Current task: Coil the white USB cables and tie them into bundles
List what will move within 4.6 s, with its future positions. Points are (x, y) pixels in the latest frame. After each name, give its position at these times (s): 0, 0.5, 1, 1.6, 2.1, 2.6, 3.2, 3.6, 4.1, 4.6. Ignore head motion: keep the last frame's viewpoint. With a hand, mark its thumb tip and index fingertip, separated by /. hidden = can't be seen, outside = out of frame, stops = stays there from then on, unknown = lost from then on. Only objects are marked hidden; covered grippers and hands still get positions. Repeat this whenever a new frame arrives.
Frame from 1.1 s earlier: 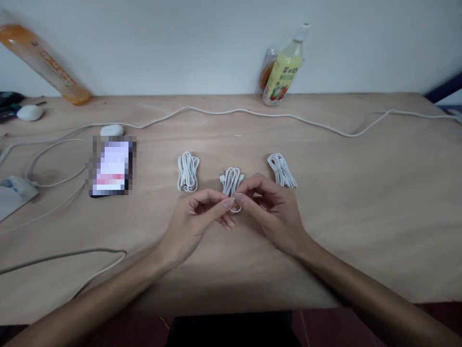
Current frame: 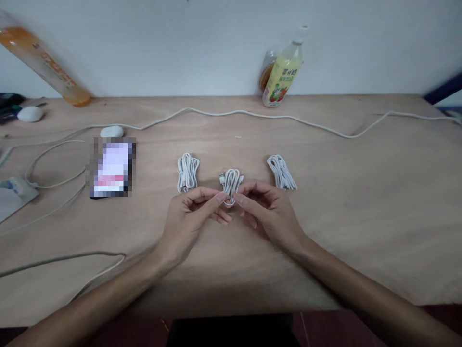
coiled white USB cable: (231, 184) (231, 184) (231, 184) (231, 184) (231, 184) (231, 184) (229, 187) (224, 187) (232, 210) (238, 211)
thin white twist tie: (230, 203) (234, 203) (231, 202) (258, 168) (249, 176) stops
left hand: (229, 195)/(229, 200) (235, 199)/(234, 205) (233, 197)/(230, 204) (233, 198)/(232, 204) (229, 198)/(230, 202) (229, 199)/(231, 202) (219, 195)/(220, 199) (206, 189)/(202, 191) (228, 194)/(234, 188) (228, 193)/(231, 197)
right hand: (232, 195)/(235, 199) (236, 189)/(235, 196) (230, 197)/(235, 200) (259, 169)/(262, 175) (257, 176)/(256, 184) (255, 172)/(257, 188) (225, 182)/(236, 197) (220, 189)/(225, 196) (221, 202)/(227, 203) (225, 197)/(237, 204)

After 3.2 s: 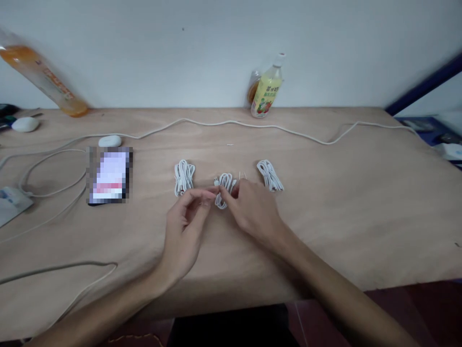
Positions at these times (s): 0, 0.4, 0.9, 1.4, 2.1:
coiled white USB cable: (224, 190) (219, 190) (226, 208) (232, 209) (234, 211)
left hand: (214, 197)/(215, 200) (203, 192)/(200, 193) (223, 196)/(228, 190) (223, 194)/(225, 199) (229, 201)/(226, 200)
right hand: (220, 186)/(230, 200) (215, 193)/(220, 200) (217, 204)/(222, 204) (220, 198)/(231, 204) (217, 203)/(224, 205)

